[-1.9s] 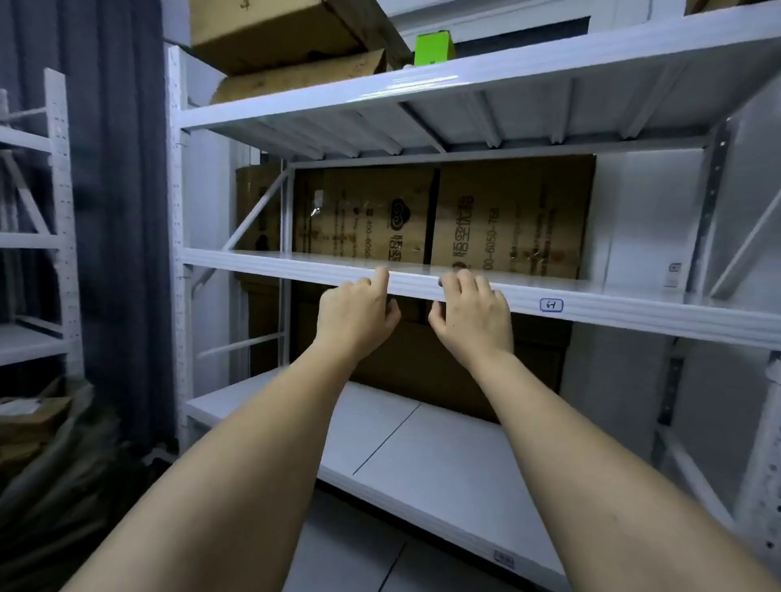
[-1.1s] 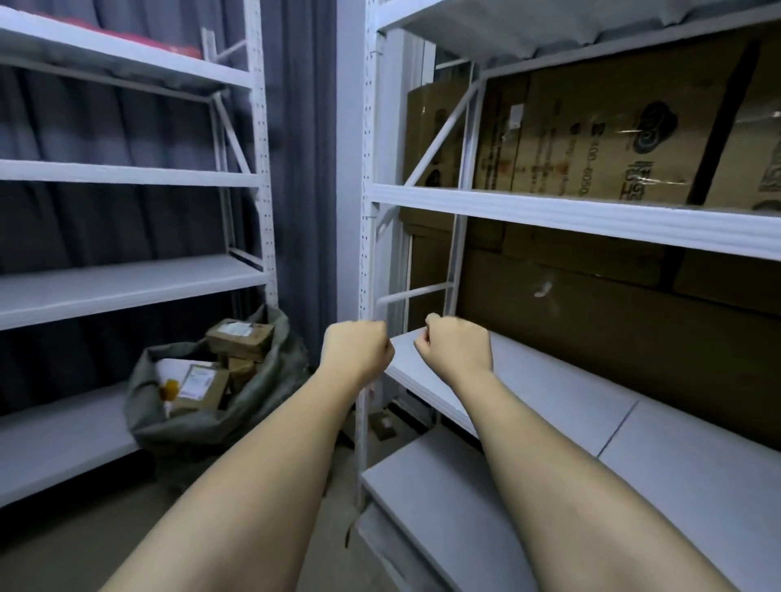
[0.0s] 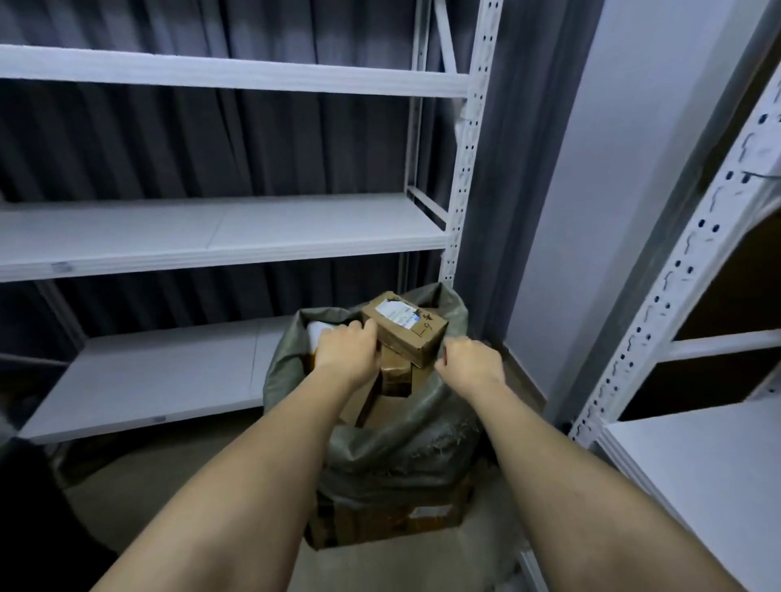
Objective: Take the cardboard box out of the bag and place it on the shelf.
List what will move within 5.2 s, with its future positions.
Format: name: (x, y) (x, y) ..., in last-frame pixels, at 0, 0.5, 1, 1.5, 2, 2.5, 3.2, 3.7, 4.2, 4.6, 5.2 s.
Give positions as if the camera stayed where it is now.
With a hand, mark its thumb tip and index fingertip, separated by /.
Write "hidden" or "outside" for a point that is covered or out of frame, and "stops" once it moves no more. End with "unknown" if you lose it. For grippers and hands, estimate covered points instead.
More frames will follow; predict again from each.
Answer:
tall cardboard box with white label and black characters: (405, 327) (405, 327) (399, 320) (401, 313) (392, 268) (428, 261) (454, 232) (574, 249) outside hidden hidden
left hand: (378, 341)/(369, 329) (380, 316)/(383, 284) (385, 327)/(394, 295) (387, 323)/(404, 280) (400, 280)/(387, 236) (413, 231)/(397, 227) (421, 203)/(438, 220) (522, 217)/(537, 237) outside unknown
right hand: (440, 351)/(445, 348) (402, 331)/(423, 300) (402, 343)/(425, 304) (408, 323)/(414, 287) (408, 258)/(448, 233) (445, 240)/(445, 250) (470, 217)/(479, 223) (603, 252)/(605, 262) unknown

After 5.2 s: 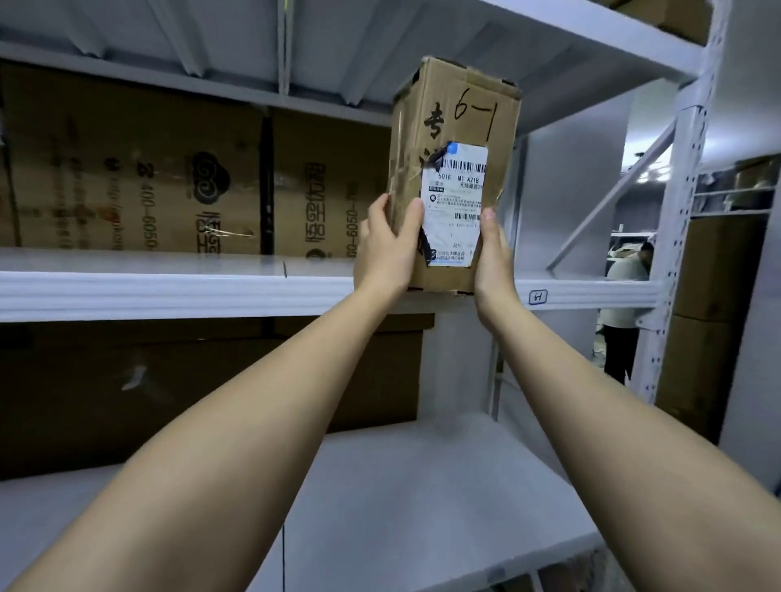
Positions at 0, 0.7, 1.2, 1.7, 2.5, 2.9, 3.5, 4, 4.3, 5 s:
tall cardboard box with white label and black characters: (453, 181) (565, 197) (620, 214) (604, 218) (601, 218) (632, 220) hidden hidden hidden hidden
left hand: (412, 196)/(384, 190) (574, 232)/(516, 214) (625, 246)/(577, 225) (604, 252)/(564, 238) (594, 254)/(556, 247) (589, 227)/(556, 219) (399, 245)/(387, 212) outside unknown
right hand: (482, 211)/(461, 212) (589, 210)/(579, 216) (633, 231)/(623, 229) (610, 248)/(616, 236) (602, 251)/(608, 242) (637, 232)/(649, 212) (418, 243)/(408, 228) outside outside unknown

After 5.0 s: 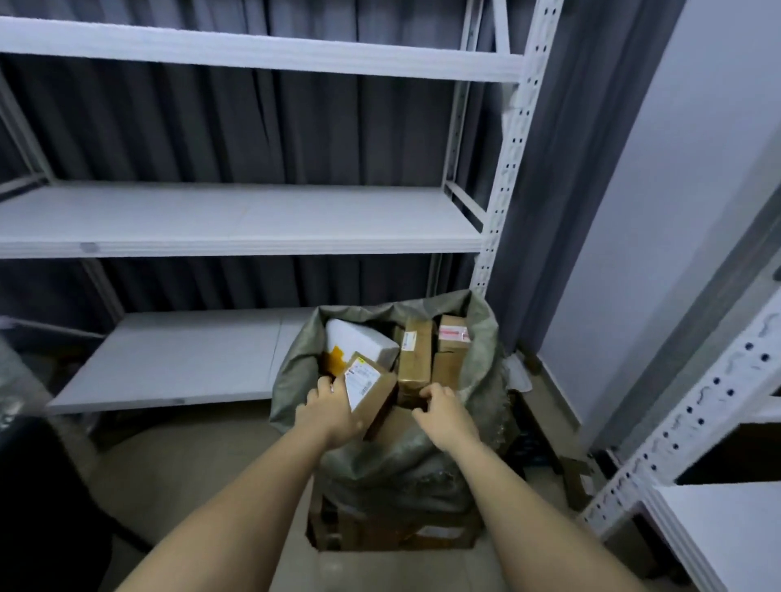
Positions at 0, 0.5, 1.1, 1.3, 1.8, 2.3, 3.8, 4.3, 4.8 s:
medium tape-wrapped cardboard box: (365, 389) (358, 392) (356, 398) (354, 369) (390, 284) (410, 279) (412, 259) (449, 227) (557, 187)
left hand: (368, 421)/(341, 369) (354, 369)/(341, 344) (356, 361)/(338, 367) (339, 326)/(331, 341) (364, 251)/(371, 259) (389, 229)/(405, 248) (375, 225)/(394, 243) (411, 191)/(437, 211) (503, 135)/(529, 138)
right hand: (413, 405)/(419, 389) (371, 377)/(388, 379) (372, 369)/(373, 376) (375, 334)/(376, 339) (413, 270)/(401, 278) (431, 255)/(415, 274) (447, 221)/(419, 255) (493, 195)/(461, 209) (634, 128)/(597, 150)

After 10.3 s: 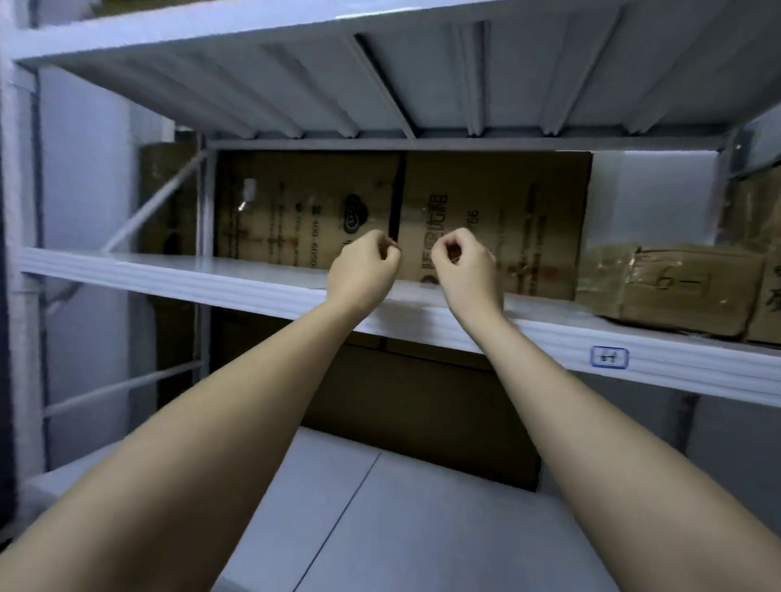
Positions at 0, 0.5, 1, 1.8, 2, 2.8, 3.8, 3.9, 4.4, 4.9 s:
left hand: (390, 244)/(396, 252) outside/(10, 292) outside outside outside outside outside outside outside outside
right hand: (440, 243)/(435, 252) (92, 286)/(94, 295) outside outside outside outside outside outside outside outside

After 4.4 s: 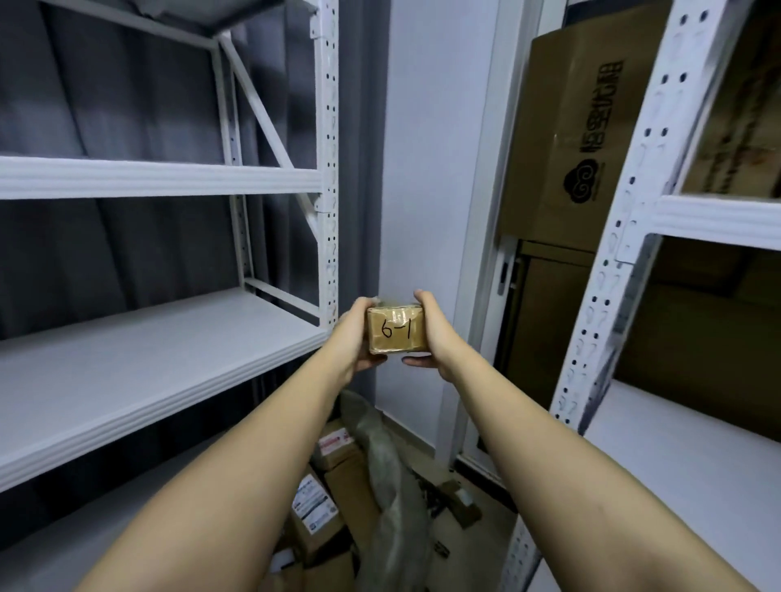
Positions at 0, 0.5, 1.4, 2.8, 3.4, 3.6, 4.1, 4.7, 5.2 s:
small long narrow cardboard box: (395, 328) (558, 290) hidden hidden hidden hidden hidden hidden hidden
left hand: (377, 300)/(390, 314) (530, 250)/(519, 264) unknown
right hand: (415, 291)/(396, 311) (617, 252)/(566, 277) unknown

